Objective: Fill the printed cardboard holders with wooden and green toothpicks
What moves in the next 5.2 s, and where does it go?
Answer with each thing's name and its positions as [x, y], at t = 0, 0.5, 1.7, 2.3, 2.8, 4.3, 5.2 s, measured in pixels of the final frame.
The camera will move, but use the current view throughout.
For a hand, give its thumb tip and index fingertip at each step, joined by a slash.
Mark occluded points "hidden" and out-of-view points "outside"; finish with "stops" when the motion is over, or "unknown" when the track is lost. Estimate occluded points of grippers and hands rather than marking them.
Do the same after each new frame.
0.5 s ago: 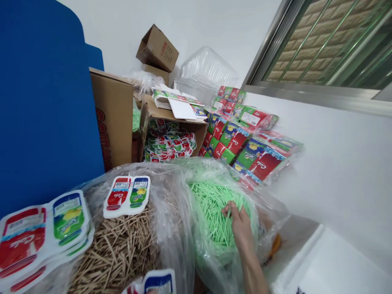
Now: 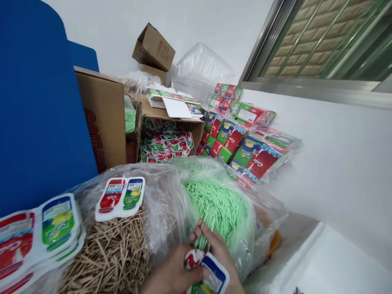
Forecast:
red and green printed holder: [207, 272] [218, 252] outside outside outside [141, 290] outside
bunch of green toothpicks: [203, 237] hidden [167, 260] [156, 277] [160, 277] [152, 262] [141, 273]
left hand: [203, 276]/[198, 282] [208, 251]/[226, 250] [96, 291]/[90, 293] outside outside outside outside
right hand: [204, 222]/[199, 223] [204, 243]/[202, 226] [158, 264]/[149, 263] [149, 278]/[140, 275] [153, 279]/[145, 274] [145, 256]/[139, 257] [133, 273]/[121, 285]

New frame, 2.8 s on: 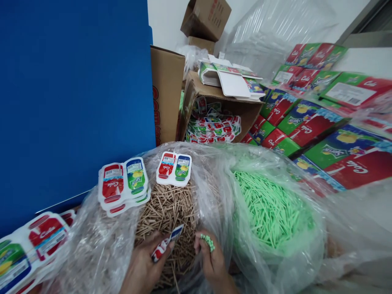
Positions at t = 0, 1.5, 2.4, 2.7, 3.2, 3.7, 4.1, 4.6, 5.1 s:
red and green printed holder: [167, 243] [188, 243] [176, 250] [175, 252] [175, 256] [159, 237] [129, 219] [125, 184] [125, 180]
bunch of green toothpicks: [208, 243] [204, 229] [195, 234] [193, 237] hidden hidden hidden hidden hidden
left hand: [172, 240]/[171, 248] [180, 246]/[185, 246] [180, 252]/[180, 253] [180, 257]/[177, 260] [182, 263]/[178, 268] [133, 248]/[144, 232] [100, 219]/[110, 216] [116, 171]/[110, 155] unknown
right hand: [201, 241]/[195, 235] [199, 222]/[191, 220] [189, 231]/[179, 235] [203, 246]/[206, 214] [187, 262]/[179, 260] [161, 239]/[161, 232] [135, 209]/[134, 211] [147, 173]/[149, 163] [192, 199]/[189, 188]

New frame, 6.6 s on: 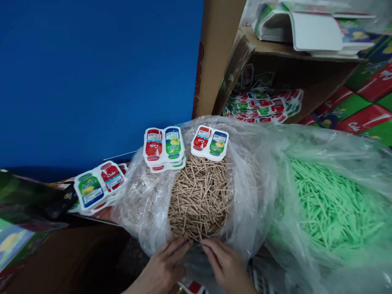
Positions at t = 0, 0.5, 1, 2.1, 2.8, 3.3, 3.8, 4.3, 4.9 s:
red and green printed holder: [192, 287] [192, 287] [192, 287] [207, 287] [193, 278] [216, 240] [212, 253] [208, 264] [194, 239]
bunch of wooden toothpicks: hidden hidden hidden [217, 234] [207, 229] [209, 223] [210, 216] [207, 212] [217, 211]
left hand: [181, 278]/[182, 278] [211, 276]/[214, 269] unknown
right hand: [211, 245]/[200, 240] [232, 243]/[222, 230] [227, 232]/[220, 224] [225, 239]/[216, 233] [204, 229]/[197, 233] unknown

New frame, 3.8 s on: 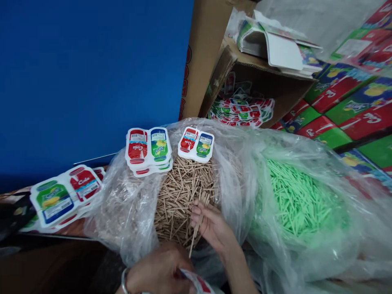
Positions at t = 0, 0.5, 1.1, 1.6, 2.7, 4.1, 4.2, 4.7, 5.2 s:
red and green printed holder: [202, 257] [198, 271] [184, 247] [176, 222] [182, 225] [196, 249] [200, 252] [203, 255] [198, 248]
bunch of wooden toothpicks: [199, 219] [196, 215] [205, 213] [214, 220] [217, 224] [205, 208] [205, 207] [204, 225] [192, 232]
right hand: [198, 207]/[196, 204] [193, 213]/[189, 206] [203, 212]/[195, 215] [210, 218]/[203, 225] [214, 223]/[205, 219] [199, 206]/[191, 210] [199, 207]/[189, 210] [193, 230]/[188, 226] [203, 223]/[191, 218]

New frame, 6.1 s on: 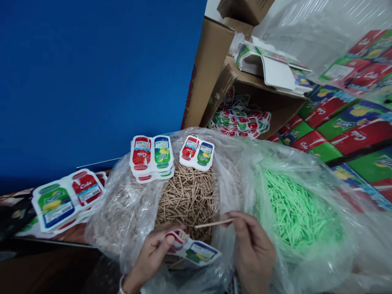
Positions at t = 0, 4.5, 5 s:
bunch of green toothpicks: hidden [300, 203] [271, 210]
right hand: [229, 218]/[223, 216] [305, 200]/[298, 199] unknown

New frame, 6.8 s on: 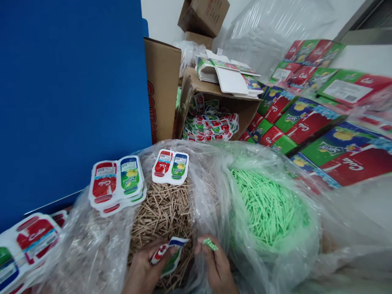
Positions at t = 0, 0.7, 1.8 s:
red and green printed holder: [168, 254] [178, 255] [169, 267]
left hand: [175, 246]/[174, 253] [176, 252]/[179, 261] [179, 266]/[179, 267]
right hand: [206, 247]/[197, 242] [205, 238]/[195, 236] [188, 261]/[177, 246]

